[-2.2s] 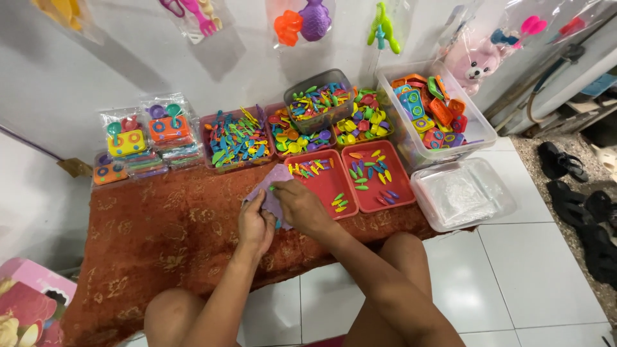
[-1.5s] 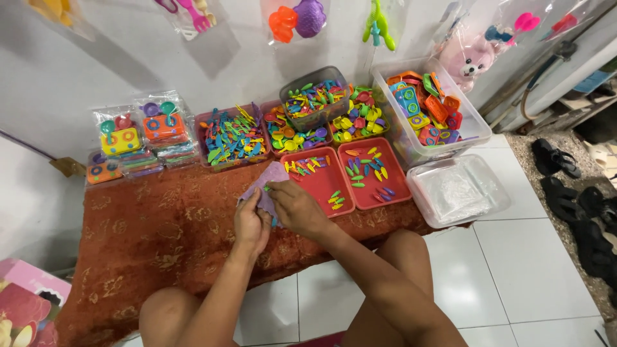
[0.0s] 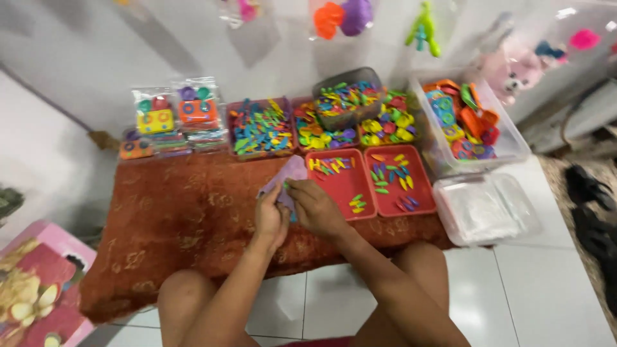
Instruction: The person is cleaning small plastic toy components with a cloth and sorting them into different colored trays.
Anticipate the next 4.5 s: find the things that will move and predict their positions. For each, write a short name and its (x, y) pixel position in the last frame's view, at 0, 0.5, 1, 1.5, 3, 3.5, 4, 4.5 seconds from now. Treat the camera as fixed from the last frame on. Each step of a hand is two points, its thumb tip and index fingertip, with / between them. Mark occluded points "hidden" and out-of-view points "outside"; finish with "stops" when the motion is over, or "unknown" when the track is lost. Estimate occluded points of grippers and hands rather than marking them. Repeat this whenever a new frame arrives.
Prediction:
purple cloth: (286, 178) (265, 195) (264, 191) (264, 185) (221, 220) (206, 219) stops
clear plastic bag: hidden hidden hidden hidden (485, 207) (443, 180) (312, 226) (255, 206)
small green toy piece: (286, 185) (277, 184) (271, 185) (267, 193) hidden hidden hidden hidden
left hand: (280, 179)/(274, 195) (267, 180)/(266, 195) (263, 184)/(261, 196) (262, 187)/(258, 204) (225, 223)/(201, 202) (262, 210)/(244, 186) (319, 245)/(317, 201) (262, 197)/(260, 187)
right hand: (297, 194)/(289, 191) (284, 194)/(277, 191) (278, 197)/(272, 194) (277, 203)/(269, 197) (455, 204)/(456, 194) (447, 173)/(444, 169) (305, 227)/(298, 218) (299, 187)/(296, 185)

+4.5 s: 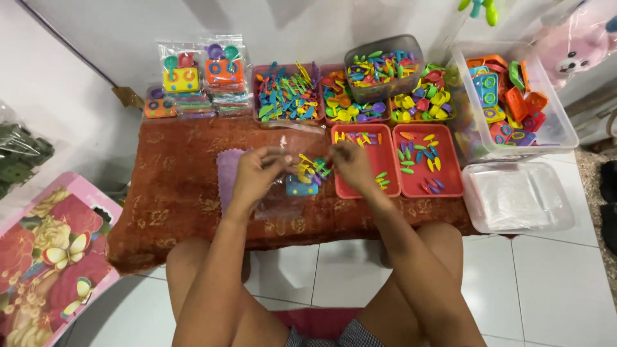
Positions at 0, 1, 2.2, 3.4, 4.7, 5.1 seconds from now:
blue toy stove: (302, 186) (308, 169) (351, 155) (354, 140) (345, 160) (349, 154)
clear plastic bag: (287, 172) (288, 162) (319, 152) (315, 182) (321, 184) (327, 174)
left hand: (295, 163)/(292, 153) (292, 148)/(289, 137) (337, 173)/(309, 121) (329, 171)/(332, 169) (324, 165)/(327, 165) (323, 160)/(327, 162)
right hand: (329, 157)/(326, 155) (309, 180)/(315, 169) (338, 156)/(337, 155) (347, 150)/(349, 127) (344, 153)/(342, 133) (344, 149)/(344, 125)

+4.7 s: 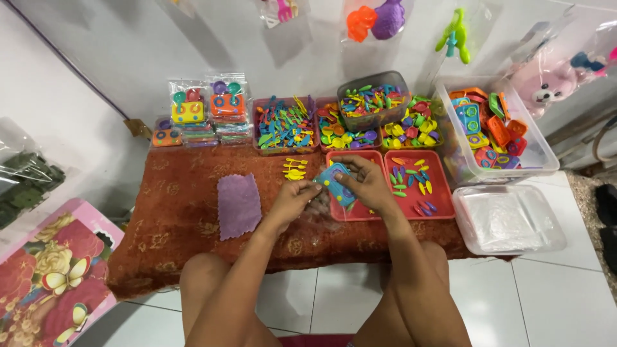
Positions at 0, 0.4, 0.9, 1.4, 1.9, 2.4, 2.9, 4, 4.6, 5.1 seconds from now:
blue toy stove: (336, 184) (338, 178) (340, 185) (336, 182) (337, 183) (335, 188) (326, 178) (321, 189) (323, 184) (321, 189)
clear plastic bag: (316, 207) (322, 198) (322, 201) (323, 199) (323, 198) (325, 200) (320, 201) (320, 200) (321, 190) (320, 193)
left hand: (319, 189)/(322, 190) (319, 185)/(322, 187) (324, 187)/(328, 188) (323, 183)/(325, 183) (324, 181)/(328, 181) (323, 179)/(326, 181) (311, 170)/(313, 171) (309, 174)/(312, 167) (306, 175)/(308, 172) (315, 175)/(313, 173)
right hand: (338, 178)/(336, 159) (338, 174)/(337, 152) (343, 172)/(336, 158) (336, 176)/(334, 159) (334, 178)/(338, 163) (334, 175)/(340, 165) (334, 173)/(336, 161) (331, 179)/(335, 173) (334, 174)/(335, 171) (327, 180)/(329, 177)

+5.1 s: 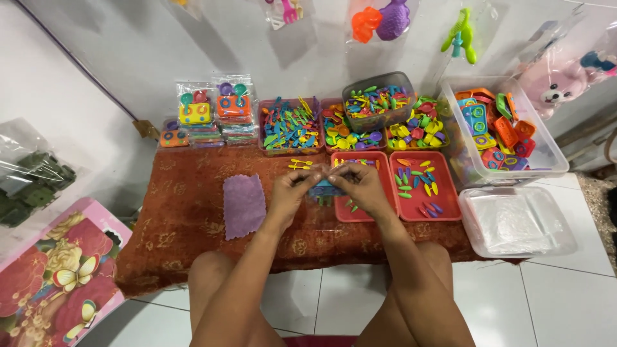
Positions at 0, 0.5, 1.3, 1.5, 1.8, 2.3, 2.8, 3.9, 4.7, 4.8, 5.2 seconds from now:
blue toy stove: (325, 189) (327, 186) (336, 189) (335, 187) (336, 192) (338, 189) (331, 191) (338, 186) (327, 186) (327, 187) (321, 195)
clear plastic bag: (324, 193) (323, 190) (334, 177) (333, 175) (334, 187) (333, 183) (330, 176) (334, 157) (323, 150) (324, 149) (320, 153)
left hand: (320, 175)/(318, 173) (330, 185)/(326, 169) (324, 181)/(329, 184) (325, 181)/(326, 182) (330, 184)/(332, 178) (328, 184)/(330, 176) (325, 180)/(327, 179) (328, 185)/(329, 177) (318, 176)/(320, 173) (318, 177)/(320, 175) (315, 171)/(320, 171)
right hand: (332, 180)/(333, 177) (332, 176)/(337, 174) (338, 177)/(338, 171) (337, 179)/(337, 171) (337, 174)/(339, 171) (339, 168)/(340, 166) (335, 177)/(337, 173) (340, 168)/(341, 168) (336, 176)/(337, 173) stops

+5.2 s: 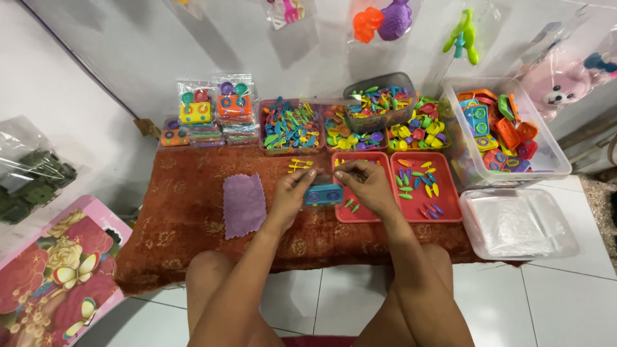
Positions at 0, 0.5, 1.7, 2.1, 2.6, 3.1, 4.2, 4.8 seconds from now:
blue toy stove: (323, 195) (326, 194) (327, 191) (325, 182) hidden hidden (277, 195) (286, 199)
clear plastic bag: (322, 152) (326, 152) (327, 148) (340, 129) (297, 140) (253, 140) (267, 148) (279, 150)
left hand: (317, 170)/(322, 170) (324, 176)/(324, 165) (312, 178)/(291, 159) (317, 183)/(310, 170) (323, 179)/(302, 160) (258, 158)/(266, 150) (260, 155)/(269, 148) (272, 157)/(281, 147)
right hand: (338, 177)/(339, 171) (339, 175)/(340, 170) (336, 170)/(337, 162) (341, 165)/(342, 158) (311, 190)/(307, 186) (322, 192)/(321, 182) (318, 216)/(312, 199) (317, 190)/(320, 182)

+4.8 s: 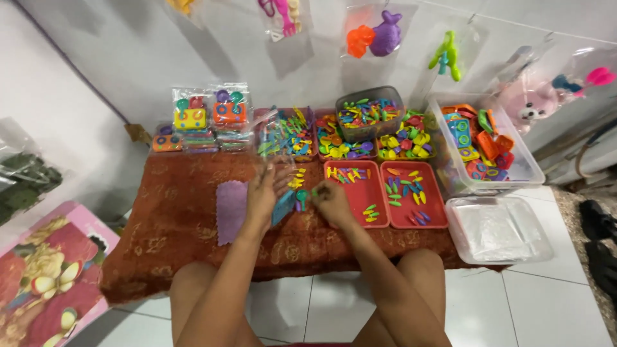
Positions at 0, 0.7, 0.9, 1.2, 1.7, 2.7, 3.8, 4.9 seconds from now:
blue toy stove: (282, 206) (306, 207) (313, 207) (323, 207) (317, 227) (309, 214) (308, 218) (302, 233)
clear plastic bag: (276, 159) (299, 155) (320, 175) (322, 181) (316, 194) (328, 181) (321, 179) (326, 184)
small green toy piece: (315, 192) (336, 183) (324, 188) (324, 186) (333, 183) (362, 160) (340, 142) (366, 151)
left hand: (269, 166)/(278, 157) (295, 182)/(296, 162) (311, 199)/(309, 172) (337, 216)/(313, 169) (314, 185)/(311, 175) (311, 185)/(316, 181) (303, 166)/(335, 170) (318, 188)/(325, 184)
right hand: (311, 199)/(313, 191) (326, 185)/(328, 178) (306, 196)/(318, 182) (327, 183)/(325, 179) (333, 183)/(334, 177) (358, 165)/(366, 156) (341, 150)/(349, 150) (363, 159)/(368, 150)

